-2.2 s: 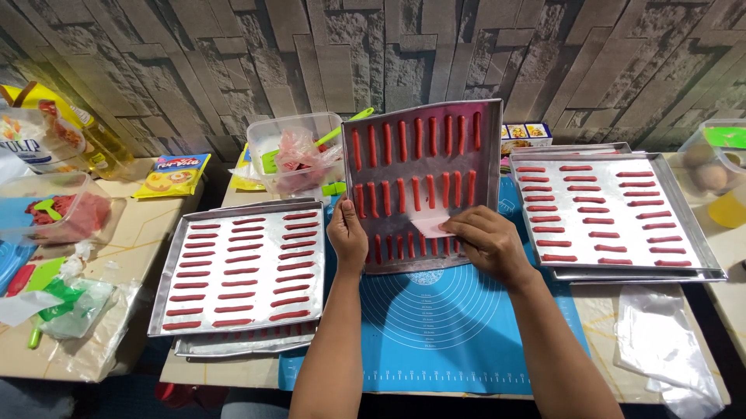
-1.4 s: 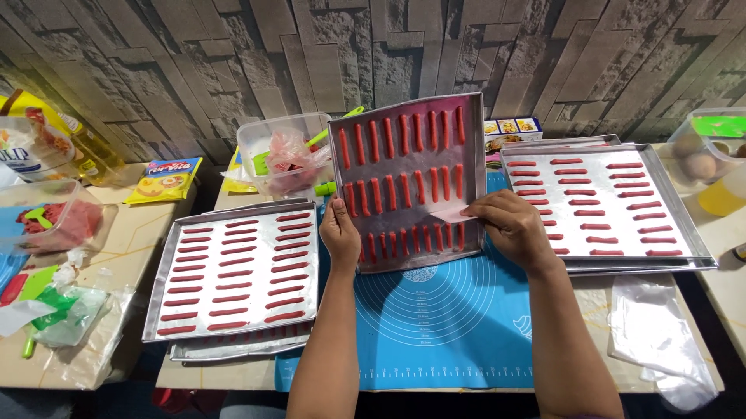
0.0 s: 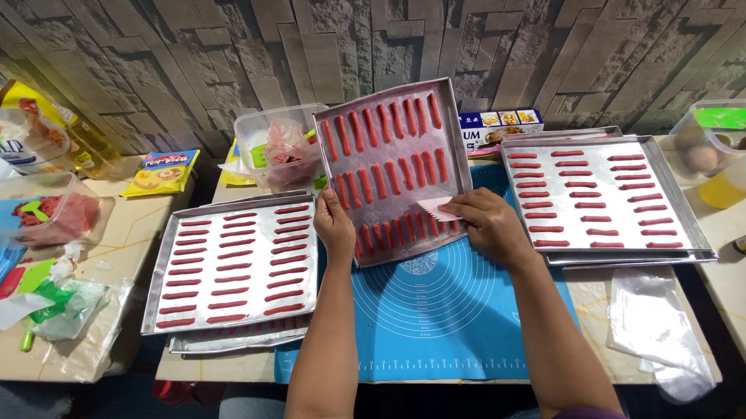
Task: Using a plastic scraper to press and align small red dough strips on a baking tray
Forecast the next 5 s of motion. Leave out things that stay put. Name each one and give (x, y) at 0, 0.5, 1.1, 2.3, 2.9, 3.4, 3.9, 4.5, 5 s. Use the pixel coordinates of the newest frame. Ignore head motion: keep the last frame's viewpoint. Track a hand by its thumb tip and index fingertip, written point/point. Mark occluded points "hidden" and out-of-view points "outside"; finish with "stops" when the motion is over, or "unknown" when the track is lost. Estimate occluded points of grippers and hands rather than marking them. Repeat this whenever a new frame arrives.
metal baking tray with red dough strips: (394, 173) (399, 173) (404, 173) (417, 173) (394, 170) stops
pink plastic scraper: (441, 209) (418, 226) (400, 230) (387, 241) (392, 262) (387, 264) (389, 264) (384, 265) (402, 252)
left hand: (327, 194)/(334, 183) (331, 195)/(336, 184) (336, 195)/(343, 182) (343, 191)/(352, 179) (326, 196)/(334, 184) stops
right hand: (456, 215)/(444, 211) (432, 228)/(421, 226) (415, 235)/(403, 233) (402, 246)/(388, 244) (402, 260)/(396, 265) (395, 265)/(389, 267) (399, 266)/(390, 265) (394, 267)/(385, 266) (417, 254)/(409, 257)

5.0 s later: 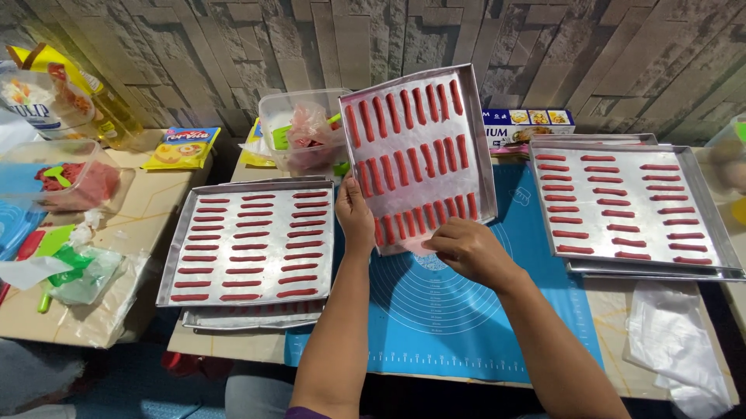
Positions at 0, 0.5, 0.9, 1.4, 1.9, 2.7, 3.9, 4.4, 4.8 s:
pink plastic scraper: (421, 246) (421, 242) (441, 234) (446, 232) (465, 223) (477, 220) (487, 196) (482, 196) (480, 196)
right hand: (436, 249)/(428, 251) (438, 251)/(427, 249) (455, 241)/(442, 231) (457, 242)/(444, 229) (477, 227)/(465, 226) (487, 221)/(476, 220) (486, 199)/(493, 189) stops

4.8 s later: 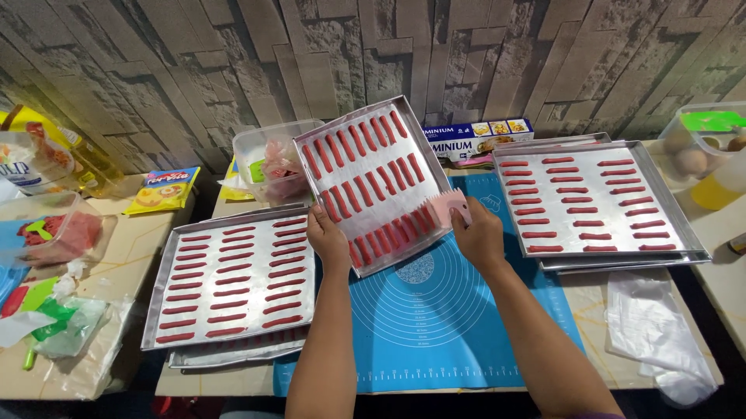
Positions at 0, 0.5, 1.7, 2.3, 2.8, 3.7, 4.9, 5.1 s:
pink plastic scraper: (449, 208) (457, 203) (439, 214) (435, 216) (432, 219) (428, 220) (420, 224) (417, 226)
right hand: (450, 211)/(457, 202) (458, 205)/(467, 198) (434, 216)/(442, 208) (428, 219)/(439, 208) (429, 222)/(435, 209) (424, 222)/(434, 214) (417, 227)/(426, 220) (414, 232)/(424, 222)

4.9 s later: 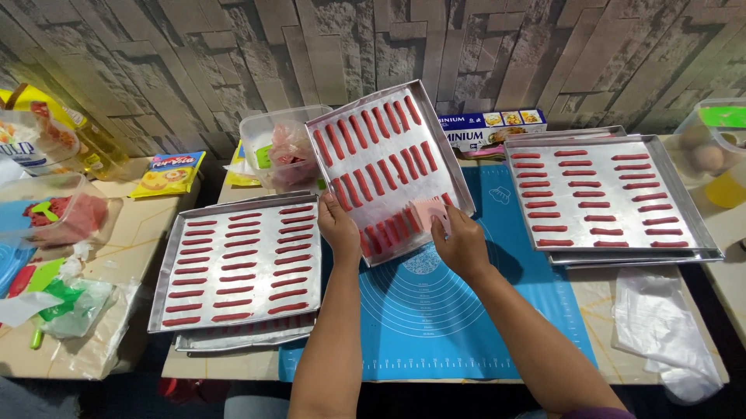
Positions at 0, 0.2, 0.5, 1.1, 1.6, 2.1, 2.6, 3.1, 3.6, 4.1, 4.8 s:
pink plastic scraper: (430, 213) (427, 215) (423, 218) (418, 221) (416, 221) (418, 220) (409, 227) (411, 227) (398, 235) (401, 234) (391, 239)
right hand: (427, 215)/(436, 209) (424, 221)/(434, 211) (420, 224)/(427, 213) (414, 225)/(421, 220) (416, 227)/(423, 222) (414, 226)/(422, 222) (407, 231)/(416, 226) (408, 231)/(414, 222) (398, 241)/(404, 231) (400, 241)/(405, 233) (389, 246)/(395, 236)

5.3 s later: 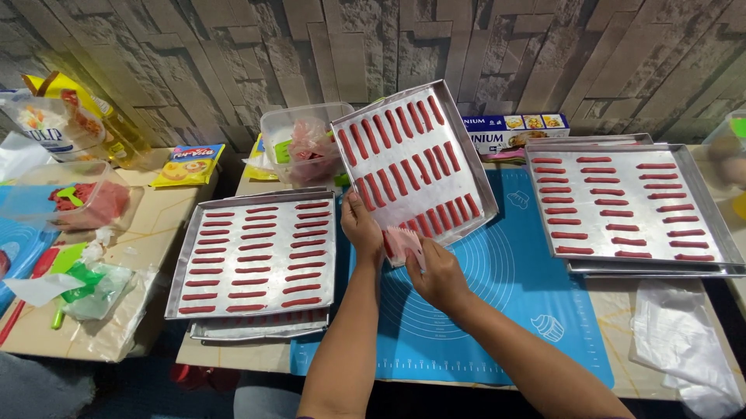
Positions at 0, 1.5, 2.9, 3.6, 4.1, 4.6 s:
pink plastic scraper: (404, 243) (399, 253) (488, 149) (477, 158) (474, 161) (468, 161)
right hand: (401, 251)/(409, 243) (395, 257)/(399, 248) (489, 147)/(497, 139) (478, 159)/(488, 148) (475, 160)/(481, 150) (470, 162)/(479, 150)

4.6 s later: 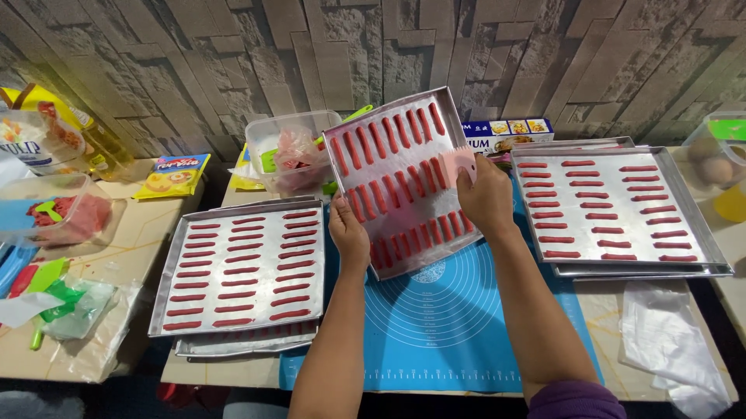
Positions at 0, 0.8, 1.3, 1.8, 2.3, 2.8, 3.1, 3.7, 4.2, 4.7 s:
pink plastic scraper: (458, 166) (455, 168) (447, 171) (442, 175) (435, 177) (435, 178) (430, 180) (442, 173) (435, 177) (422, 184)
right hand: (460, 167)/(468, 155) (455, 168)/(465, 156) (447, 171)/(457, 158) (439, 176)/(449, 164) (433, 181)/(442, 168) (432, 182)/(441, 168) (424, 182)/(434, 169) (438, 173)/(448, 163) (432, 179)/(443, 167) (420, 191)/(431, 178)

